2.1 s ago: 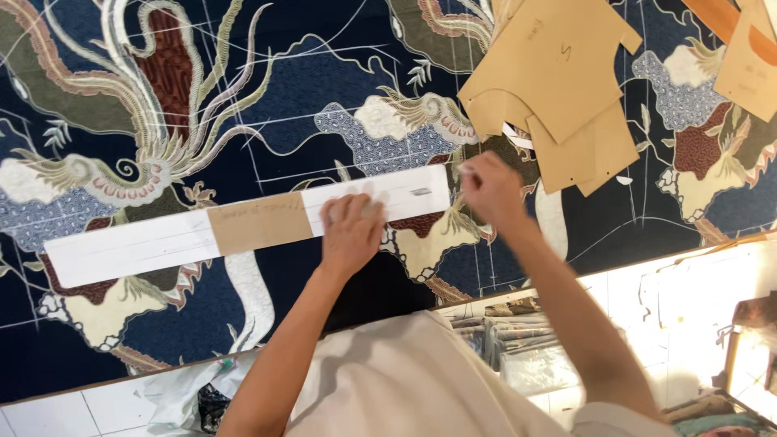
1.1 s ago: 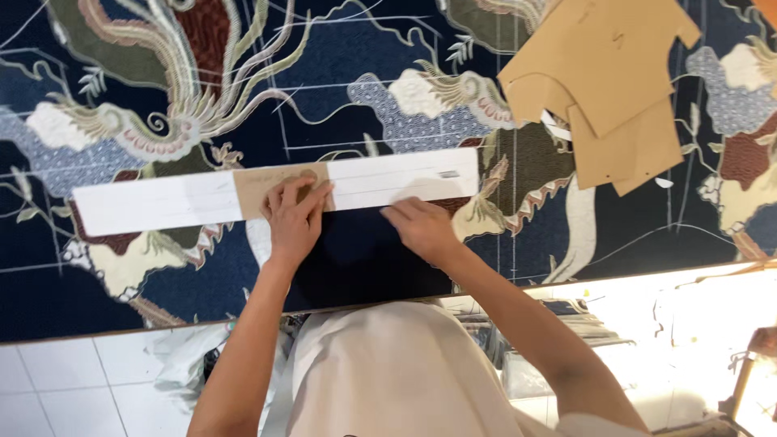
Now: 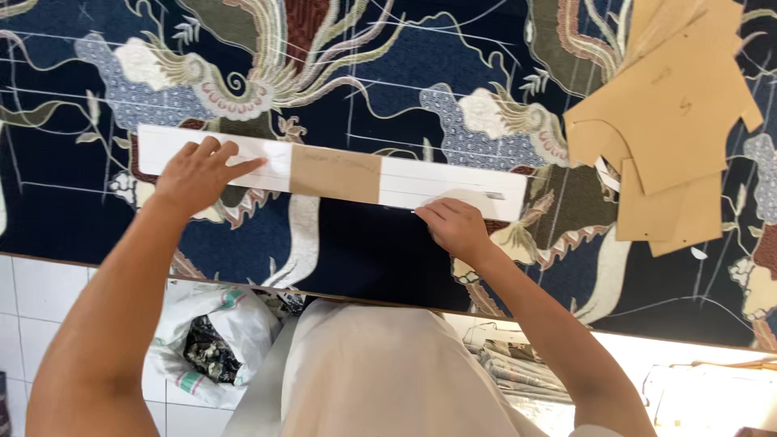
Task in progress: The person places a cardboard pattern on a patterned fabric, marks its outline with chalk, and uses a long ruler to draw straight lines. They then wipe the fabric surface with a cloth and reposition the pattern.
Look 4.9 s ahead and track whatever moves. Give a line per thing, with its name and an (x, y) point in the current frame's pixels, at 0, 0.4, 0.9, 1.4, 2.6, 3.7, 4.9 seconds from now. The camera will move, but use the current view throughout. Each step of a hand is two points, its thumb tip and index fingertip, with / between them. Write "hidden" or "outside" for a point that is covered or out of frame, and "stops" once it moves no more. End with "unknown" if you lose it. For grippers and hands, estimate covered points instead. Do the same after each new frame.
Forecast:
long white ruler strip with brown middle band: (335, 174) (335, 173) (309, 171) (280, 161) (315, 170) (324, 230) (335, 224)
small white tailor's chalk: (414, 211) (336, 189) (237, 160) (135, 130) hidden hidden hidden
left hand: (221, 174)/(266, 159) (213, 168)/(261, 162) (221, 160)/(254, 163) (212, 218)/(222, 192) (144, 155)/(138, 138) (141, 206)/(133, 213) (145, 203)/(139, 206)
right hand: (431, 220)/(420, 212) (313, 202)/(308, 196) (121, 189)/(117, 172) (129, 134)/(137, 124) (354, 243)/(360, 251) (491, 247)/(505, 257) (509, 244)/(520, 252)

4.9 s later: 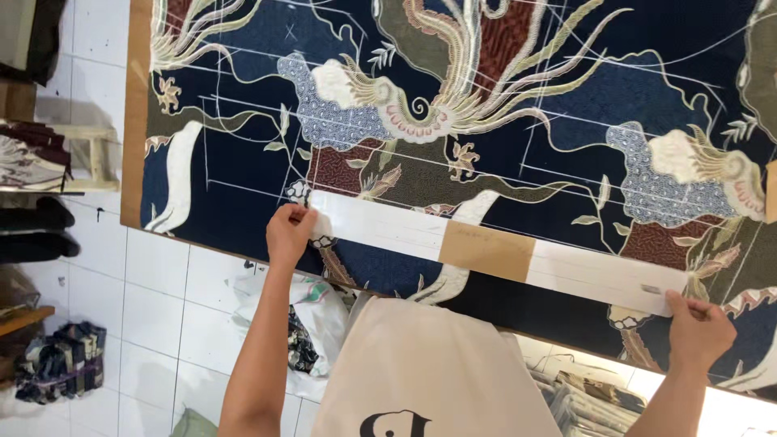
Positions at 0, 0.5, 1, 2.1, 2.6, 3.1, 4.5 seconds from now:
long white ruler strip with brown middle band: (487, 251) (488, 250) (482, 246) (486, 250) (489, 248) (509, 254) (506, 250)
small white tailor's chalk: hidden hidden hidden (599, 278) (539, 293) (706, 311) hidden
left hand: (314, 212)/(306, 213) (315, 206)/(308, 210) (309, 206)/(301, 207) (370, 240)/(375, 217) (403, 246)/(407, 224) (613, 306)/(627, 288) (549, 278)/(575, 272)
right hand: (671, 294)/(682, 304) (672, 296)/(682, 307) (667, 293)/(674, 300) (587, 277)/(595, 272) (537, 293)/(541, 289) (702, 308)/(713, 306) (598, 313)/(595, 302)

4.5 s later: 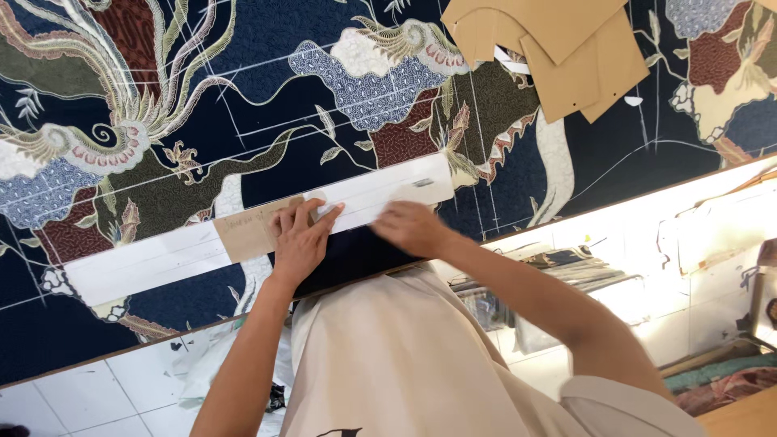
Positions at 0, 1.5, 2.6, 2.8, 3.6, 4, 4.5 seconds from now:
long white ruler strip with brown middle band: (261, 228) (259, 232) (249, 233) (233, 242) (237, 281) (382, 155) (539, 62)
left hand: (326, 227)/(340, 209) (125, 259)/(160, 255) (188, 306)/(168, 275) (166, 308)/(143, 282) (127, 333)/(143, 313) (274, 258)/(277, 242) (365, 259)/(360, 231)
right hand: (385, 232)/(378, 225) (87, 309)/(82, 307) (79, 299)/(88, 297) (92, 329)/(98, 321) (276, 282)/(274, 266) (369, 218)/(374, 189) (580, 103)/(585, 83)

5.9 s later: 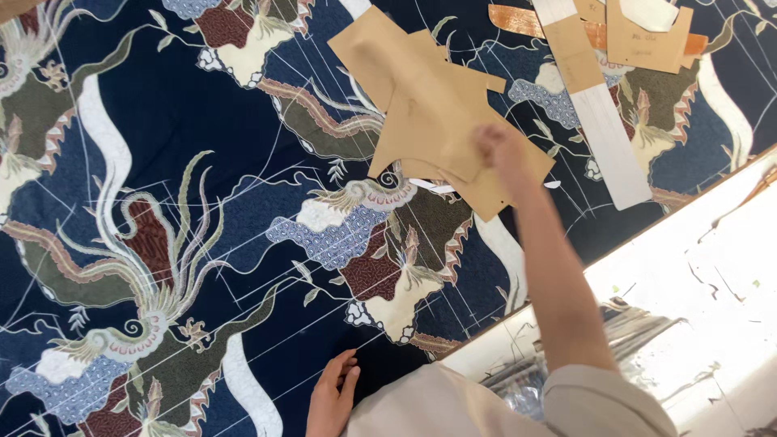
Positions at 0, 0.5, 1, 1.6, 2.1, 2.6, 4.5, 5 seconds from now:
stack of brown cardboard patterns: (431, 121) (440, 118) (418, 135) (293, 259) (294, 259) (296, 256) (322, 215) (322, 215)
narrow brown cardboard pattern piece: (419, 87) (533, 49) stops
white pocket templates: (427, 185) (427, 185) (436, 166) (446, 146) (435, 172) (545, 80) stops
left hand: (355, 369)/(352, 351) (362, 364)/(359, 345) (351, 335)/(353, 322) (307, 318)/(307, 306) (295, 313)/(302, 307) (304, 304)/(308, 295) unknown
right hand: (482, 136)/(476, 135) (472, 158)/(526, 121) (458, 171)/(458, 164) (451, 138)/(491, 102) (460, 148)/(461, 149) (510, 198)/(505, 197) (652, 67)/(684, 76) (669, 57)/(682, 52)

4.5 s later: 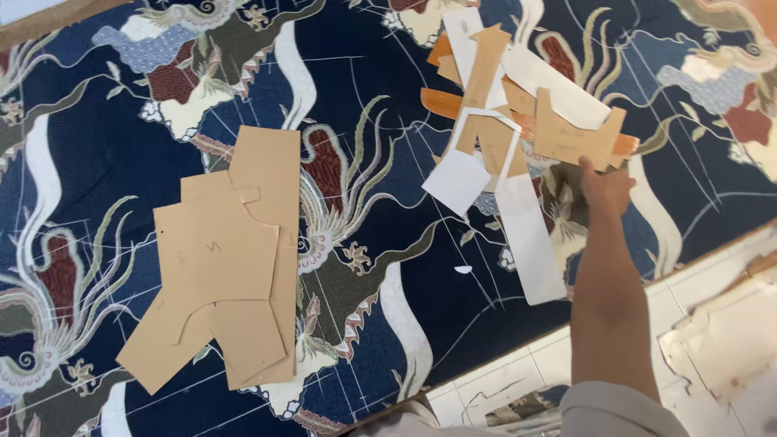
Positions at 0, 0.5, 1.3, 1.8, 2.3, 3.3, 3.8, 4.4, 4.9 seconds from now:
small U-shaped cardboard neckline pattern: (574, 141) (579, 141) outside outside outside outside outside outside outside
right hand: (578, 162)/(612, 174) (595, 155)/(608, 151) outside outside outside outside outside outside outside

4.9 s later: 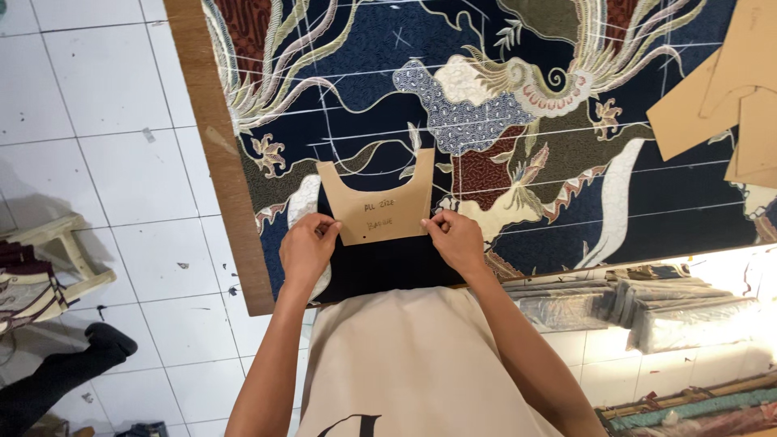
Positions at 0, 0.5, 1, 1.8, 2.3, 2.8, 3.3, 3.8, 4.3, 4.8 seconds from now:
small U-shaped cardboard neckline pattern: (380, 212) (379, 212) (384, 211) (383, 211) (384, 212) (383, 212) (381, 213) (387, 212) (448, 175) (516, 162)
left hand: (338, 225)/(331, 226) (339, 225)/(333, 228) (341, 225)/(335, 227) (341, 225)/(335, 228) (342, 226)/(335, 229) (342, 225)/(335, 229) (341, 226)/(333, 230) (381, 245)/(376, 239) (406, 303)/(406, 294) (368, 355)/(373, 342)
right hand: (424, 222)/(431, 228) (424, 223)/(432, 229) (427, 222)/(434, 228) (428, 221)/(435, 228) (427, 222)/(435, 231) (427, 222)/(434, 230) (427, 222)/(437, 231) (435, 225)/(454, 221) (486, 228)/(480, 227) (398, 377)/(391, 380)

